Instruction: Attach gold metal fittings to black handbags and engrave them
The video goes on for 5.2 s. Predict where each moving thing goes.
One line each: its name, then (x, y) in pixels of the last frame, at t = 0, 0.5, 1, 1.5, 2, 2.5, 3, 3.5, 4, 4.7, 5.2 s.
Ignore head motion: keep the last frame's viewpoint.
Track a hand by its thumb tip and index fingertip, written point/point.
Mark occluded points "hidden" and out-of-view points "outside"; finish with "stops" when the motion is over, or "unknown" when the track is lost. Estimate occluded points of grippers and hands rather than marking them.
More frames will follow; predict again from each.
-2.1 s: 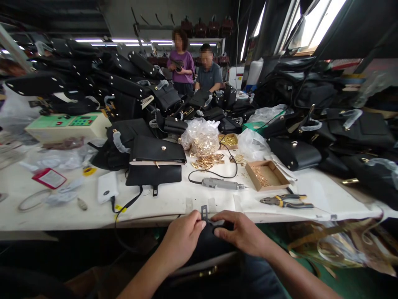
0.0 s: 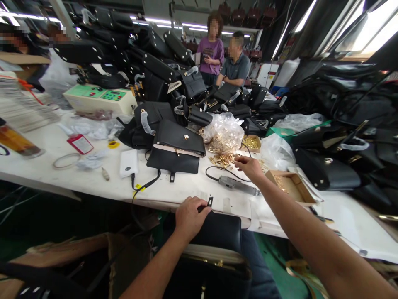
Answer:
small gold clasp frame: hidden (239, 170) (236, 163) (214, 199) (212, 201) (212, 203) (211, 203) (212, 200) (212, 199) (213, 202) (213, 202)
left hand: (208, 207)/(208, 209) (208, 207)/(207, 209) (208, 207)/(208, 207) (209, 211)/(211, 214) (210, 209)/(209, 207) (209, 207)/(209, 207) (209, 207)/(208, 206) (212, 205)/(213, 204) (211, 203)/(213, 205) (212, 211)/(217, 204) (213, 212)/(217, 204)
right hand: (235, 162)/(233, 161) (241, 171)/(240, 169) (237, 168)/(235, 166) (215, 200)/(215, 199) (214, 202)/(212, 200) (214, 203)/(212, 203) (213, 206)/(212, 203) (214, 204)/(212, 202) stops

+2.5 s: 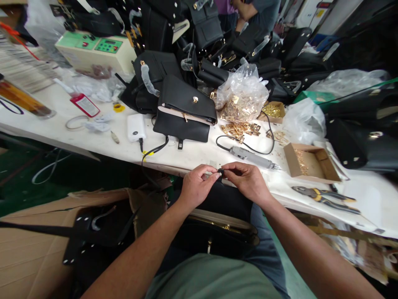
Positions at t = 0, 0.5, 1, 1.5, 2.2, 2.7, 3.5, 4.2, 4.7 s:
left hand: (217, 175)/(217, 174) (217, 174)/(216, 174) (221, 173)/(221, 172) (220, 171)/(222, 173) (220, 178)/(225, 172) (220, 179)/(225, 173) (221, 180)/(224, 174) (220, 181)/(225, 176) (224, 179)/(229, 173)
right hand: (222, 171)/(221, 171) (221, 174)/(221, 171) (223, 172)/(220, 170) (222, 171)/(219, 170) (224, 170)/(220, 170) (224, 171)/(221, 170) (226, 180)/(220, 169) (225, 182)/(221, 171) (229, 181)/(224, 172)

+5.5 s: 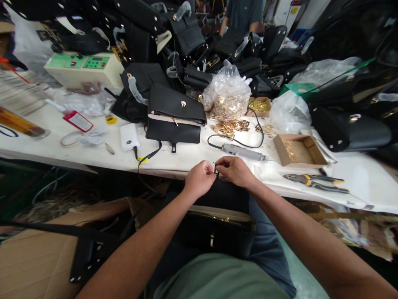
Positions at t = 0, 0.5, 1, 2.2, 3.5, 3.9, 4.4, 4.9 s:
black handbag with gold zipper: (216, 216) (218, 212) (217, 212) (218, 208) (222, 189) (222, 190) (218, 207) (216, 209)
gold clasp plate: hidden hidden hidden hidden hidden (267, 121) (232, 146) (217, 164)

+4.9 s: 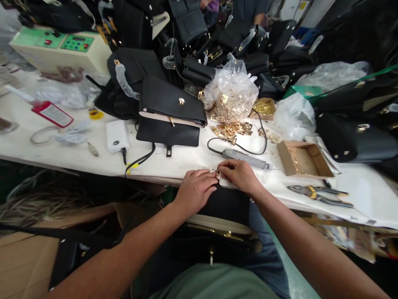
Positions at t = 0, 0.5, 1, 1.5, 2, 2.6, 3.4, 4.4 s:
black handbag with gold zipper: (216, 227) (216, 226) (215, 226) (216, 221) (217, 221) (218, 221) (218, 222) (215, 216)
gray corded electric rotary tool: (246, 159) (246, 159) (246, 159) (246, 159) (246, 159) (246, 159) (246, 159) (264, 138)
right hand: (220, 168)/(217, 170) (219, 170)/(216, 172) (220, 170)/(216, 172) (221, 170)/(218, 172) (221, 170)/(217, 173) (221, 171)/(219, 173) (221, 170)/(218, 172) (261, 144)/(260, 146)

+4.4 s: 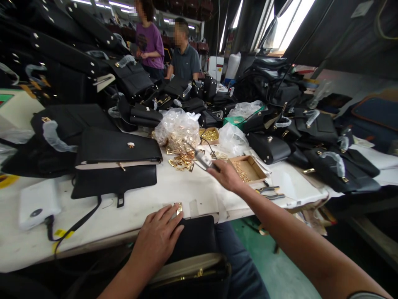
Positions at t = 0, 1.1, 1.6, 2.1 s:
black handbag with gold zipper: (183, 262) (185, 260) (185, 273) (183, 275)
gray corded electric rotary tool: (210, 164) (228, 148) (206, 170) (195, 180)
right hand: (209, 170)/(210, 171) (217, 146)/(221, 152) (196, 163)/(201, 170) (184, 173)/(190, 179)

